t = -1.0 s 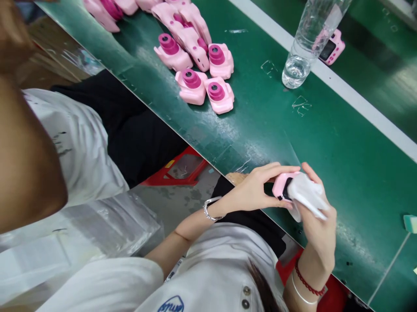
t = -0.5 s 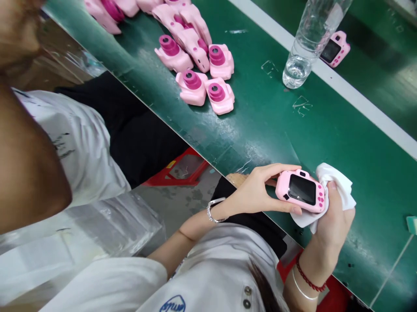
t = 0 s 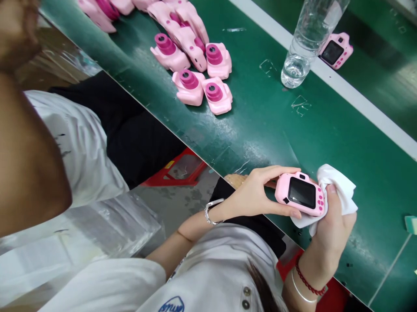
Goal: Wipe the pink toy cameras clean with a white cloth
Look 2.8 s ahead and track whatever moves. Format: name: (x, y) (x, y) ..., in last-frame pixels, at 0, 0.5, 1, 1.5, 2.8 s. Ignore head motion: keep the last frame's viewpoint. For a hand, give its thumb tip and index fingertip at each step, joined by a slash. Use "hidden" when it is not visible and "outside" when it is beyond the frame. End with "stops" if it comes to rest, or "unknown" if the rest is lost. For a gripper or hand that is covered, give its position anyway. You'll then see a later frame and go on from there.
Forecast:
white cloth: (336, 189) (341, 190) (324, 181) (319, 175) (323, 179)
left hand: (305, 226)/(303, 173) (305, 224)/(308, 171) (306, 213)/(299, 167) (298, 204)/(292, 162) (277, 210)/(290, 167)
right hand: (328, 181)/(319, 182) (333, 180)/(328, 179) (316, 172)/(314, 178) (309, 166)/(308, 174) (313, 174)/(306, 176)

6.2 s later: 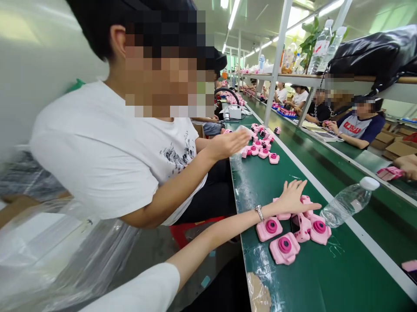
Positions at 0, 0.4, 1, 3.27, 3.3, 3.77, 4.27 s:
pink toy camera: (318, 229) (318, 229) (318, 229) outside outside outside outside
clear plastic bottle: (349, 203) (348, 206) (358, 263) (407, 265) stops
left hand: (321, 207)/(308, 180) (366, 228)/(362, 199) (399, 305)/outside outside outside outside (313, 295)/(324, 310)

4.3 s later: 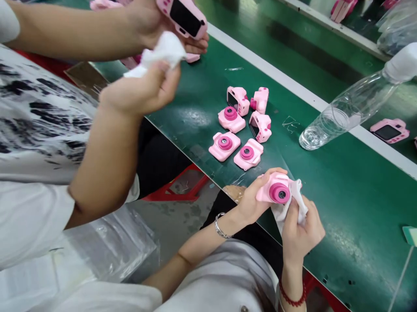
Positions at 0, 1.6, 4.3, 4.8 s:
pink toy camera: (276, 190) (284, 182) outside (232, 32)
left hand: (273, 174)/(285, 175) (284, 173)/(292, 171) outside outside/(243, 20)

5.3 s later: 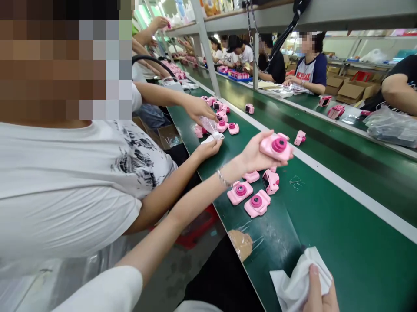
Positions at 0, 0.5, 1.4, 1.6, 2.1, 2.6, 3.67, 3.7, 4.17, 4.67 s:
white cloth: (301, 281) (303, 260) (278, 269) (316, 296) (329, 268) (303, 260) (281, 302) (286, 309) (299, 281) (302, 278)
pink toy camera: (276, 146) (284, 248) (284, 238) (291, 241) (291, 249) (282, 250) (286, 258) (286, 259) (291, 254) (278, 256)
left hand: (275, 132)/(287, 139) (283, 227)/(296, 234) (275, 214)/(294, 227) (277, 219)/(299, 234) (283, 226)/(299, 240) (284, 235)/(299, 252) (292, 283)/(293, 219) (292, 281)/(294, 219) (299, 243)/(302, 234) (281, 227)/(302, 245)
right hand: (311, 262)/(308, 262) (306, 243)/(304, 244) (276, 268)/(274, 260) (334, 297)/(324, 296) (323, 252)/(324, 267) (303, 250)/(300, 262) (286, 296)/(279, 290) (288, 301)/(281, 297) (298, 278)/(292, 275) (298, 276)/(296, 274)

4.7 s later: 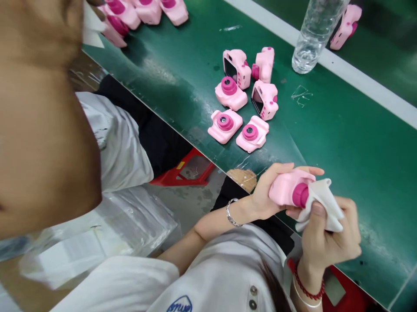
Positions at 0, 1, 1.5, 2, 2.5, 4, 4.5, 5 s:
white cloth: (321, 205) (332, 187) (327, 188) (307, 175) (317, 188) (340, 209) (304, 202) (402, 112)
pink toy camera: hidden (288, 168) (281, 161) (272, 157) hidden hidden (231, 137) outside
left hand: (295, 160)/(318, 172) (302, 196)/(303, 162) (300, 199)/(304, 162) (292, 191)/(302, 162) (299, 198)/(299, 151) (301, 202)/(302, 160) (298, 195)/(300, 151) (258, 152)/(261, 155)
right hand: (317, 204)/(313, 201) (316, 177)/(318, 179) (324, 177)/(321, 179) (302, 167)/(302, 166) (323, 160)/(312, 158) (352, 189)/(344, 189) (310, 182)/(311, 187) outside

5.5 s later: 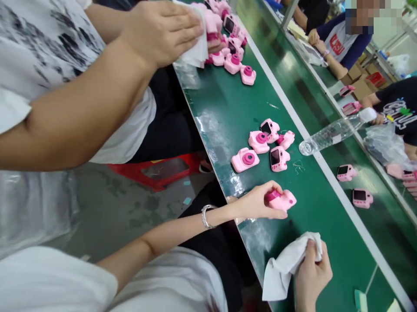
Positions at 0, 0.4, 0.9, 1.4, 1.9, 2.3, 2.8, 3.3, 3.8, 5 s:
white cloth: (290, 263) (278, 263) (291, 252) (311, 249) (305, 242) (291, 233) (295, 262) (282, 238) (289, 225) (312, 253)
pink toy camera: (281, 200) (291, 235) (287, 238) (291, 232) (281, 234) (276, 226) (283, 220) (285, 213) (297, 220) (285, 240)
left hand: (288, 219)/(282, 197) (299, 265)/(294, 223) (290, 233)/(296, 220) (300, 233)/(285, 211) (280, 241)/(295, 224) (281, 211)/(287, 219) (287, 204)/(289, 212) (277, 187)/(299, 207) (287, 200)/(304, 222) (275, 257)/(303, 214)
right hand: (310, 240)/(309, 240) (305, 244)/(297, 241) (312, 232)/(302, 231) (318, 243)/(311, 243) (316, 233)/(305, 234) (301, 226)/(295, 224) (303, 254)/(292, 253) (284, 236)/(278, 227) (289, 224)/(287, 221) (317, 234)/(308, 250)

